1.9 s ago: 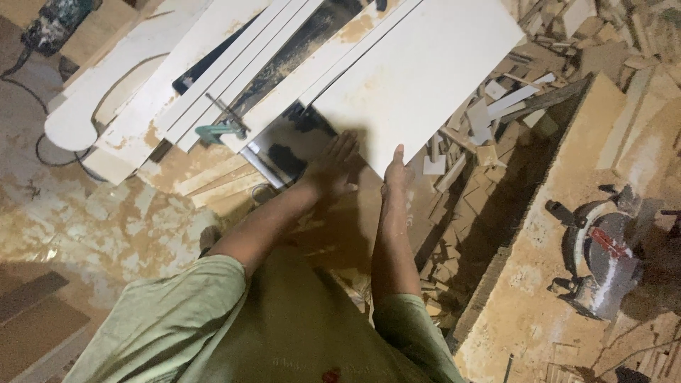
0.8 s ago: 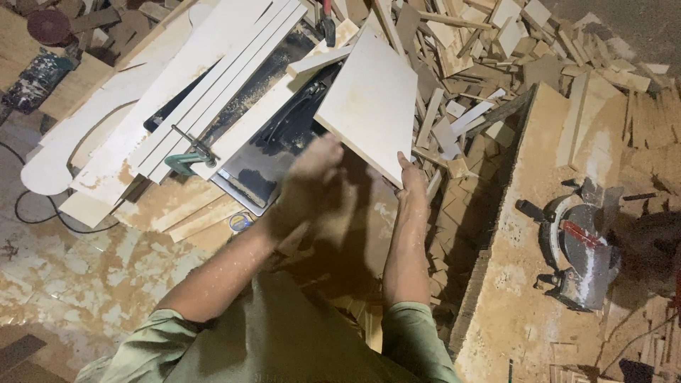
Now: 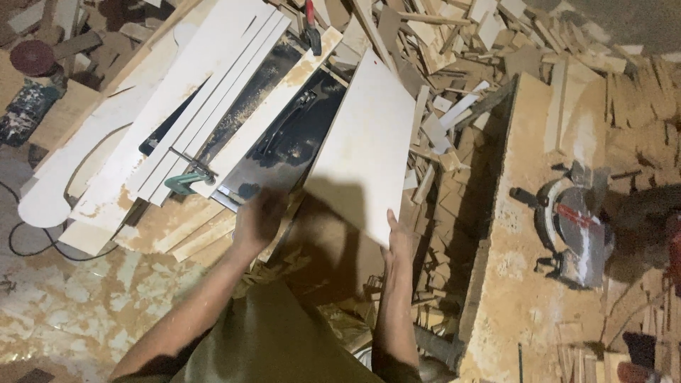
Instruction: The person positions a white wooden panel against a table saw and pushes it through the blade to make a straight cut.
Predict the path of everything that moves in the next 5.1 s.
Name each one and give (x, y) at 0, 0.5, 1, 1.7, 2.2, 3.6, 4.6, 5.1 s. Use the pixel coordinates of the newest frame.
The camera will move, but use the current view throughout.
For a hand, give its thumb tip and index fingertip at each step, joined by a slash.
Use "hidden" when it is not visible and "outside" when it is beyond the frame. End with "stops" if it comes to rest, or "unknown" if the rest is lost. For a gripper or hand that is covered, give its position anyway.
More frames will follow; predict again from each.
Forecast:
white wooden panel: (364, 147) (297, 248) (204, 309) (206, 291) (222, 266) (267, 195) (302, 166) (302, 151)
left hand: (286, 198)/(283, 204) (221, 277)/(231, 264) (106, 339)/(93, 352) (119, 329)/(117, 342) (137, 300)/(139, 313) (198, 226)/(200, 234) (131, 307)/(129, 301) (95, 298)/(89, 319)
right hand: (387, 209)/(389, 219) (299, 349)/(305, 347) outside outside (192, 374)/(215, 376) (258, 287)/(269, 297) (295, 252)/(309, 265) (296, 232)/(320, 244)

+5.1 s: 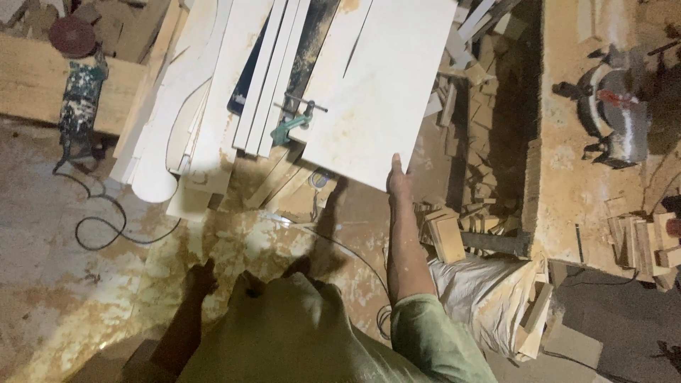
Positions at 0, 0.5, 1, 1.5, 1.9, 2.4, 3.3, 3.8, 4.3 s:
white wooden panel: (383, 77) (384, 61) (386, 49) (405, 35) (409, 26) (422, 12) (429, 16) (444, 66) (430, 144)
left hand: (214, 258)/(215, 276) (228, 277)/(224, 299) (199, 249)/(193, 263) (296, 226)/(285, 242) (264, 265)/(261, 278) (289, 248)/(281, 257) (304, 253)/(301, 267) (297, 255)/(285, 267) (273, 265)/(271, 271)
right hand: (396, 156)/(408, 166) (403, 132)/(418, 140) (409, 116)/(421, 128) (419, 96)/(426, 113) (423, 86)/(428, 103) (432, 75)/(437, 90) (461, 61)/(454, 82) (472, 122)/(467, 134) (450, 238)/(444, 234)

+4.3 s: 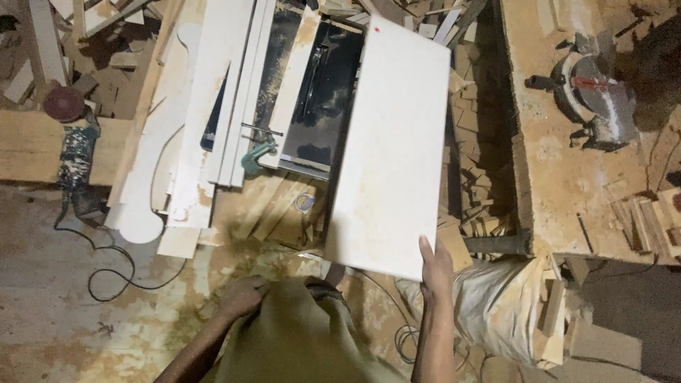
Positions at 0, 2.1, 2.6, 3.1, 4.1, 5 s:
white wooden panel: (390, 147) hidden hidden (366, 314) (299, 251) (297, 217)
left hand: (262, 288)/(262, 294) outside outside (108, 97)/(129, 101) (253, 291)/(247, 277) (257, 254)/(253, 245)

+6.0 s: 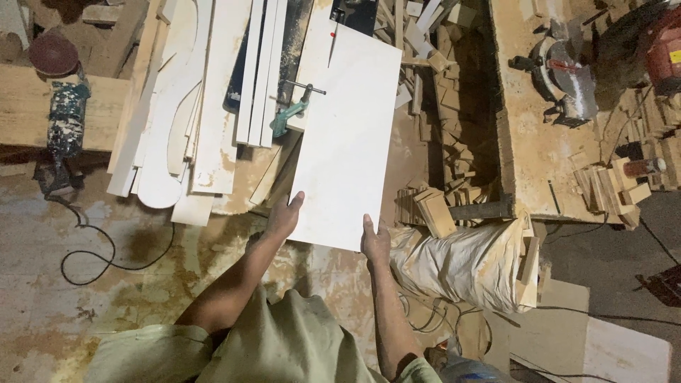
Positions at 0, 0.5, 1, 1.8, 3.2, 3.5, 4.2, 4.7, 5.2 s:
white wooden panel: (345, 136) (348, 117) (354, 96) (362, 65) (367, 42) (367, 39) (379, 6) outside (399, 2)
left hand: (302, 191)/(286, 197) (308, 169)/(293, 176) (313, 145)/(295, 154) (328, 130)/(305, 135) (364, 124)/(357, 127) (361, 133)/(355, 134) (386, 94)/(375, 100) (392, 82)/(382, 86) (412, 83)/(394, 80)
right hand: (367, 216)/(370, 218) (368, 194)/(371, 201) (372, 171)/(374, 188) (372, 139)/(375, 155) (382, 101)/(393, 116) (383, 93)/(395, 109) (385, 68)/(399, 83) (386, 58)/(403, 65) (408, 50)/(419, 60)

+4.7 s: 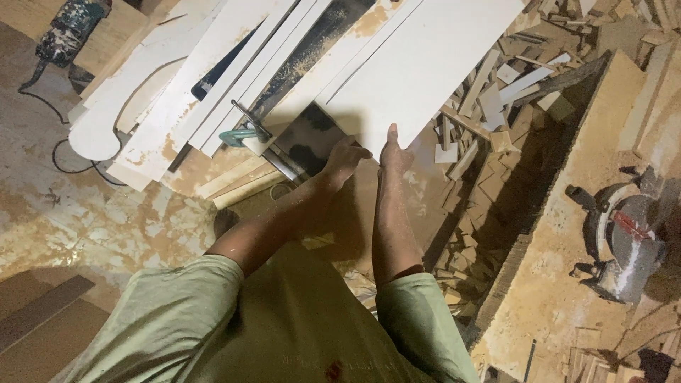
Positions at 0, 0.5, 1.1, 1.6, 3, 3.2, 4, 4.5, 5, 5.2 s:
white wooden panel: (417, 55) (438, 69) (442, 70) (440, 111) (396, 164) (393, 157) (422, 150) (415, 142) (421, 86) (429, 112)
left hand: (375, 154)/(368, 151) (396, 167)/(389, 151) (392, 207)/(380, 183) (352, 222)/(348, 205) (260, 230)/(260, 220) (253, 227)/(253, 224) (250, 229)/(246, 225) (230, 239)/(234, 244) (222, 248)/(219, 251) (231, 248)/(241, 243)
right hand: (394, 122)/(417, 136) (420, 127)/(435, 141) (445, 116)/(451, 129) (433, 178)/(442, 191) (396, 257)/(399, 259) (393, 246)/(396, 249) (425, 244)/(426, 244) (419, 230)/(421, 226) (432, 181)/(441, 178) (428, 216)/(437, 204)

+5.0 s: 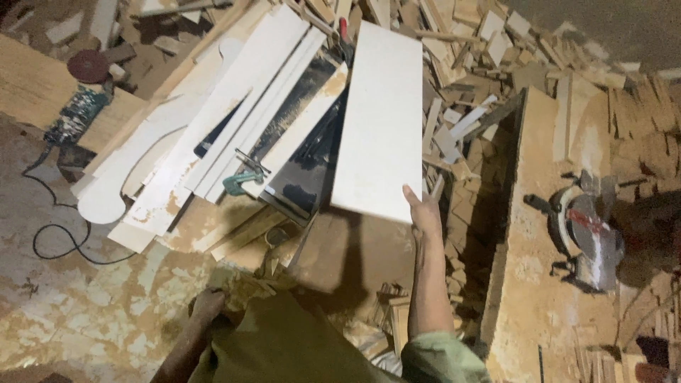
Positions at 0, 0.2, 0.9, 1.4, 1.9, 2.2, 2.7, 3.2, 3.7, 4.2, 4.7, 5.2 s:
white wooden panel: (382, 119) (391, 136) (276, 293) (234, 298) (238, 280) (244, 273) (257, 252) (273, 233) (288, 216) (297, 198) (312, 182) (319, 168)
left hand: (221, 299)/(219, 302) (230, 299)/(240, 292) (212, 335)/(217, 308) (162, 345)/(169, 324) (167, 324)/(176, 304) (176, 318)/(184, 298) (191, 295)/(197, 279) (209, 273)/(212, 259) (229, 252)/(230, 240) (244, 233)/(244, 222) (256, 222)/(250, 223) (249, 219)/(247, 222)
right hand: (405, 188)/(413, 190) (408, 216)/(414, 210) outside outside outside/(234, 378) (211, 378)/(237, 370) (230, 349)/(252, 345) (248, 325)/(264, 324) (266, 302)/(279, 304) (284, 281)/(284, 288) (298, 263)/(295, 271) (307, 244)/(315, 251)

